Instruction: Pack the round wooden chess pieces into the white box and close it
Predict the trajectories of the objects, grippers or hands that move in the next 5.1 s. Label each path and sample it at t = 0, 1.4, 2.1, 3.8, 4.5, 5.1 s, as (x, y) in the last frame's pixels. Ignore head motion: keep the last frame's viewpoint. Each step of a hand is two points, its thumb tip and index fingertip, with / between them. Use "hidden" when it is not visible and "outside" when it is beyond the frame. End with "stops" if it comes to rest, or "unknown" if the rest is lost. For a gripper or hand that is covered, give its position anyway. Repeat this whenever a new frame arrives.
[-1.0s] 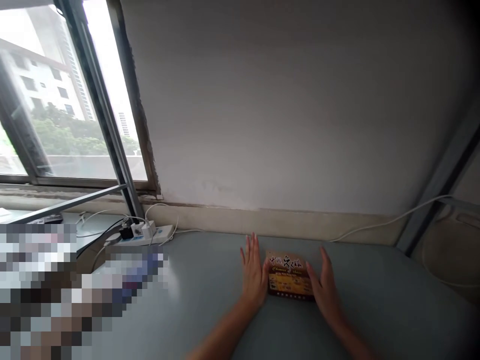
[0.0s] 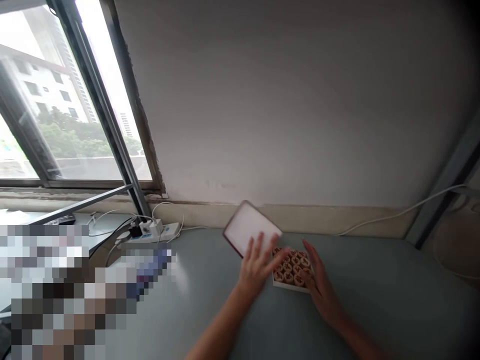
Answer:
printed cardboard box lid: (251, 230) (212, 247) stops
round wooden chess piece: hidden hidden (304, 259) (314, 248) stops
left hand: (271, 266)/(284, 254) (268, 249)/(271, 249) stops

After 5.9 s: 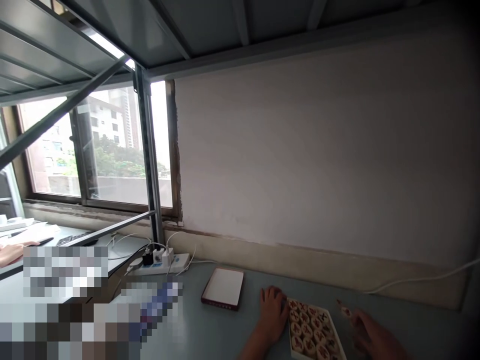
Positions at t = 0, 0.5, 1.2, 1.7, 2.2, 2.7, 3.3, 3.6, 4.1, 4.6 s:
round wooden chess piece: hidden hidden hidden (337, 310) (362, 317) (362, 317) (362, 317) (362, 317) hidden hidden
round wooden chess piece: hidden hidden hidden hidden (327, 337) (356, 324) (367, 326) (367, 326) hidden hidden
round wooden chess piece: hidden hidden hidden hidden hidden hidden hidden (334, 356) (360, 341) hidden
left hand: (285, 304)/(287, 303) (284, 305)/(287, 304) (289, 308)/(291, 304) (293, 311)/(294, 307) stops
right hand: (350, 333)/(349, 327) (338, 320)/(330, 305) (340, 322)/(325, 304) (339, 317)/(333, 306) (332, 343)/(318, 328) (356, 325)/(352, 320) (329, 358)/(319, 345) outside/(324, 352) (353, 334)/(354, 335) (359, 332)/(359, 334)

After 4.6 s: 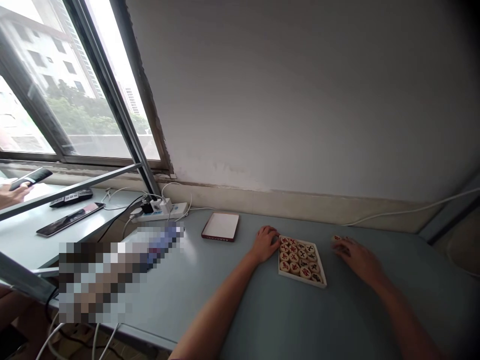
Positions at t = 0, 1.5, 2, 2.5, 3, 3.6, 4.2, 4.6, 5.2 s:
round wooden chess piece: hidden hidden hidden hidden hidden hidden (306, 255) (317, 250) hidden
right hand: (333, 249)/(332, 250) (306, 242)/(303, 236) (322, 245)/(315, 237) (307, 252)/(305, 246) (312, 255)/(305, 248) (311, 251)/(306, 245) (311, 260)/(303, 251) (315, 258)/(313, 250) (304, 250)/(293, 238)

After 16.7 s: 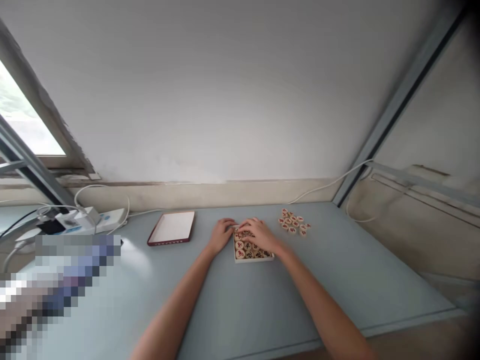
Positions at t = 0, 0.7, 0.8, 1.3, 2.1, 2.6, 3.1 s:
round wooden chess piece: (240, 233) (278, 227) (280, 225) (278, 226) hidden hidden hidden
round wooden chess piece: (240, 246) (240, 246) (240, 246) (240, 245) (284, 224) hidden hidden
round wooden chess piece: hidden hidden hidden hidden (243, 252) (243, 248) (290, 231)
right hand: (242, 239)/(237, 235) (278, 229)/(280, 226) (281, 227)/(281, 222) (239, 247)/(233, 249) (284, 232)/(280, 233) (243, 254)/(238, 251) (289, 234)/(284, 231)

